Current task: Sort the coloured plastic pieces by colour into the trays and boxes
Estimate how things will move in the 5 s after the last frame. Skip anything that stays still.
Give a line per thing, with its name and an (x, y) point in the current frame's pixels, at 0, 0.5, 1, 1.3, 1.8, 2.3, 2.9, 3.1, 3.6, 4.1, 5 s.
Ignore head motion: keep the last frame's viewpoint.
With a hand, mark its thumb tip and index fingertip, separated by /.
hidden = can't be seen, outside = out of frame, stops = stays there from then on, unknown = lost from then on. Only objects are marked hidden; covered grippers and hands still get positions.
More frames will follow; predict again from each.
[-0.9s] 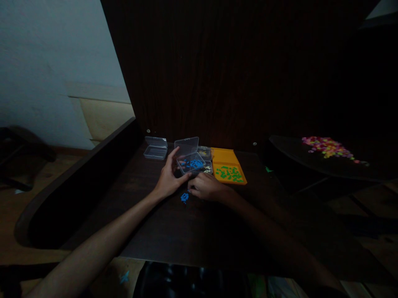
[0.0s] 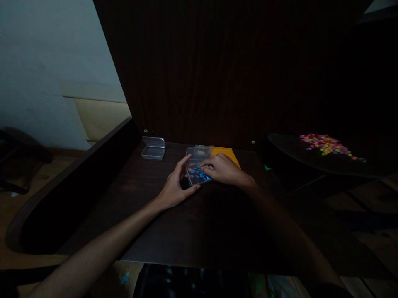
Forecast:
clear hinged plastic box of blue pieces: (198, 168) (189, 159) (189, 160) (190, 160) (189, 158) (192, 164) (196, 166) stops
left hand: (201, 186)/(191, 155) (191, 175)/(179, 148) (191, 176)/(179, 148) (192, 176)/(179, 148) (192, 177)/(180, 149) (195, 181)/(186, 152) (197, 185)/(189, 155) (198, 186)/(191, 156) stops
right hand: (205, 169)/(200, 169) (193, 195)/(188, 194) (191, 196)/(185, 196) (190, 195)/(185, 196) (188, 188)/(187, 186) (196, 169)/(194, 167) (197, 173)/(192, 173) (197, 173)/(193, 172) (198, 174)/(194, 173) (195, 173)/(192, 174) (197, 174)/(189, 171)

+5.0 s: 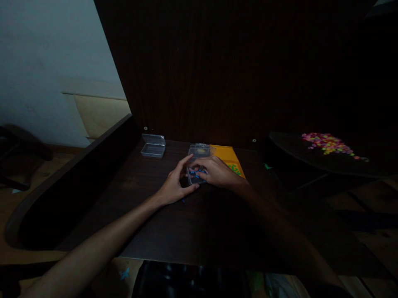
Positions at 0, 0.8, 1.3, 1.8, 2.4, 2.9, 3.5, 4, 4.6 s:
clear hinged plastic box of blue pieces: (198, 166) (188, 157) (189, 158) (190, 159) (193, 162) (196, 165) (189, 157) (186, 155) (191, 157)
left hand: (199, 186)/(193, 155) (190, 173)/(178, 146) (191, 174)/(179, 146) (191, 175)/(180, 147) (195, 180)/(186, 151) (197, 182)/(188, 153) (191, 175)/(179, 146) (190, 172)/(176, 144) (193, 176)/(180, 147)
right hand: (198, 172)/(189, 169) (193, 196)/(187, 195) (191, 197)/(187, 195) (191, 196)/(188, 196) (201, 171)/(199, 171) (203, 165)/(200, 164) (196, 175)/(191, 174) (187, 193)/(184, 192) (197, 172)/(195, 171)

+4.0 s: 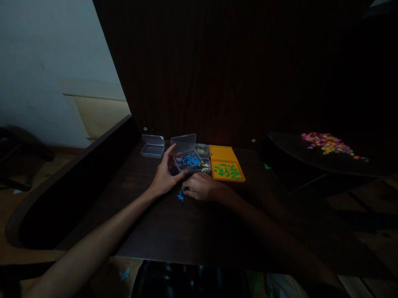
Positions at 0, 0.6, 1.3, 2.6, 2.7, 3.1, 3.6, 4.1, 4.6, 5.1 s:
clear hinged plastic box of blue pieces: (185, 155) (190, 157) (196, 164) (186, 155) (185, 154) (185, 154) (189, 156) (196, 164) (195, 163) (189, 158)
left hand: (189, 172)/(176, 145) (192, 176)/(179, 147) (195, 182)/(187, 152) (189, 173)/(175, 145) (188, 171)/(174, 144) (188, 171)/(174, 144) (192, 176)/(180, 147) (198, 184)/(190, 153) (199, 184)/(190, 153) (191, 175)/(179, 147)
right hand: (187, 193)/(183, 192) (196, 172)/(194, 171) (206, 164)/(201, 164) (192, 190)/(185, 191) (189, 192)/(182, 193) (186, 194)/(184, 196) (192, 172)/(189, 172) (193, 168)/(189, 166) (195, 169)/(188, 166) (186, 200)/(183, 199)

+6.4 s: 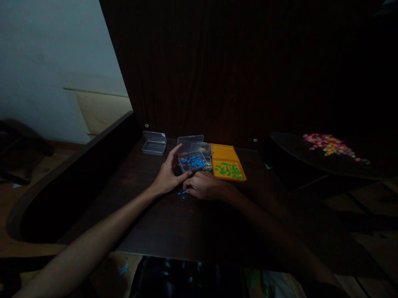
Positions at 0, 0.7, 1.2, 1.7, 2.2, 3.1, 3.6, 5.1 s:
clear hinged plastic box of blue pieces: (192, 156) (192, 156) (193, 156) (197, 162) (198, 164) (190, 155) stops
left hand: (193, 173)/(182, 145) (192, 173)/(181, 144) (194, 175)/(183, 146) (197, 181)/(191, 152) (199, 183)/(192, 153) (192, 173)/(180, 144) (192, 172)/(181, 143) (194, 175)/(184, 145)
right hand: (189, 192)/(185, 192) (187, 195)/(184, 194) (193, 181)/(189, 180) (193, 173)/(189, 171) (194, 173)/(188, 171) (189, 192)/(185, 190) (187, 191)/(187, 193) (194, 163)/(191, 161)

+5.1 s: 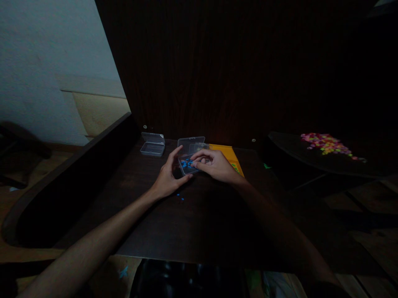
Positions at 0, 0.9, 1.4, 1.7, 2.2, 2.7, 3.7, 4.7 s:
small blue plastic piece: (183, 199) (183, 199) (183, 199) (183, 199) (183, 199) (183, 199) (184, 199) (196, 170)
left hand: (193, 176)/(183, 146) (195, 179)/(186, 149) (197, 182)/(189, 151) (197, 183)/(190, 152) (196, 181)/(188, 150) (196, 181)/(189, 150) (192, 174)/(181, 145) (195, 181)/(188, 150)
right hand: (192, 164)/(190, 162) (194, 168)/(191, 168) (193, 175)/(189, 173) (193, 176)/(190, 173) (195, 172)/(187, 168) (196, 170)/(188, 166) (187, 200)/(183, 201) (197, 171)/(194, 168)

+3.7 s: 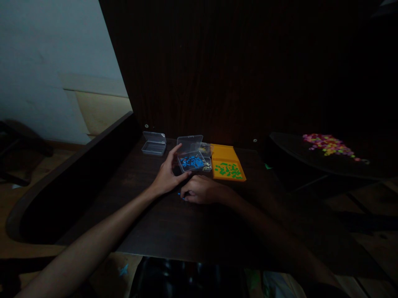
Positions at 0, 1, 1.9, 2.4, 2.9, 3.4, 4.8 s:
clear hinged plastic box of blue pieces: (192, 156) (195, 162) (194, 157) (192, 156) (190, 155) (196, 163) (203, 167)
small blue plastic piece: (184, 198) (197, 169) hidden hidden hidden hidden hidden
small blue plastic piece: (178, 194) (178, 194) (178, 194) (179, 193) (184, 186) (198, 168) hidden
left hand: (192, 173)/(182, 144) (196, 180)/(189, 150) (194, 176)/(185, 147) (192, 173)/(182, 145) (193, 173)/(181, 145) (197, 181)/(189, 151) (199, 187)/(186, 152)
right hand: (188, 199)/(183, 200) (198, 170)/(195, 168) (193, 179)/(188, 180) (182, 196)/(180, 195) (187, 187)/(185, 188) (200, 169)/(197, 169) (213, 186)/(225, 156)

